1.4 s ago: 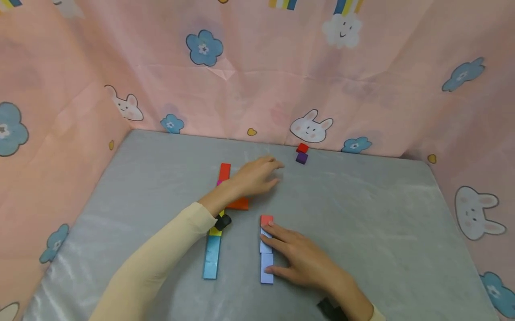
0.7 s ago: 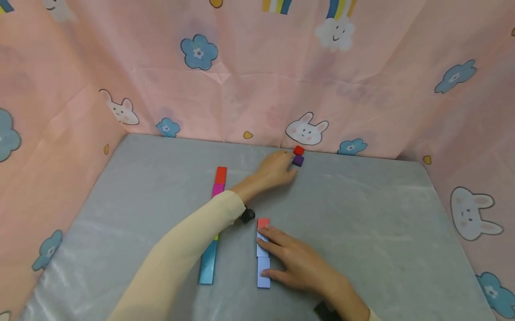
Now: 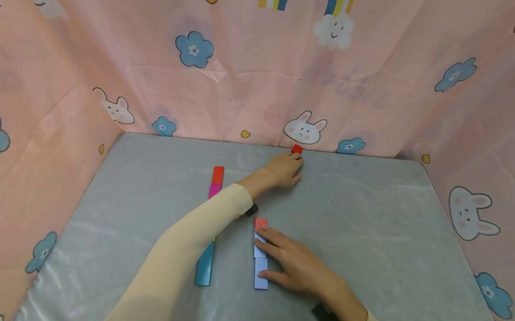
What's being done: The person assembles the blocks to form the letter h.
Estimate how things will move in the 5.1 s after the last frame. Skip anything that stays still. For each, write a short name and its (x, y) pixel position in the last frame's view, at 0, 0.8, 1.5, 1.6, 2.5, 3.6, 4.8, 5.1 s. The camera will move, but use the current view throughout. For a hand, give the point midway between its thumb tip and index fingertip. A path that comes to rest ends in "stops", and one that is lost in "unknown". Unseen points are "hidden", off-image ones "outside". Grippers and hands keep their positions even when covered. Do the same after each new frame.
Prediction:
purple square block: hidden hidden (281, 172) (278, 174) (254, 192) (248, 208) stops
left hand: (309, 168) (304, 175) (289, 175) (287, 175) (267, 192) (261, 208) stops

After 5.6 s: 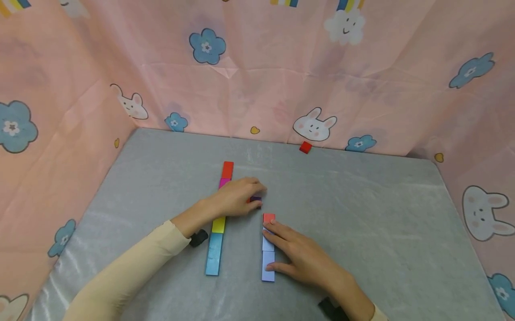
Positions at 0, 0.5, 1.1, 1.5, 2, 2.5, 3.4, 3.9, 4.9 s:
red square block: (306, 147) (306, 147) (306, 147) (306, 147) (306, 147) (307, 150) (308, 154) (301, 163) (287, 179)
left hand: (272, 197) (280, 185) (295, 166) (306, 160) (317, 158) (319, 159) (316, 158) (305, 165) (295, 183)

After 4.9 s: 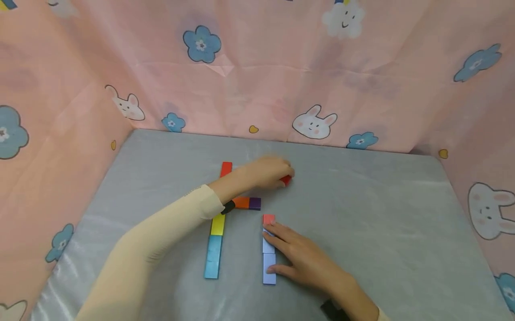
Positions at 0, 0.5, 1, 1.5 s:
red square block: (286, 179) (272, 197) (270, 205) (269, 209)
left hand: (294, 182) (282, 199) (279, 207) (278, 209)

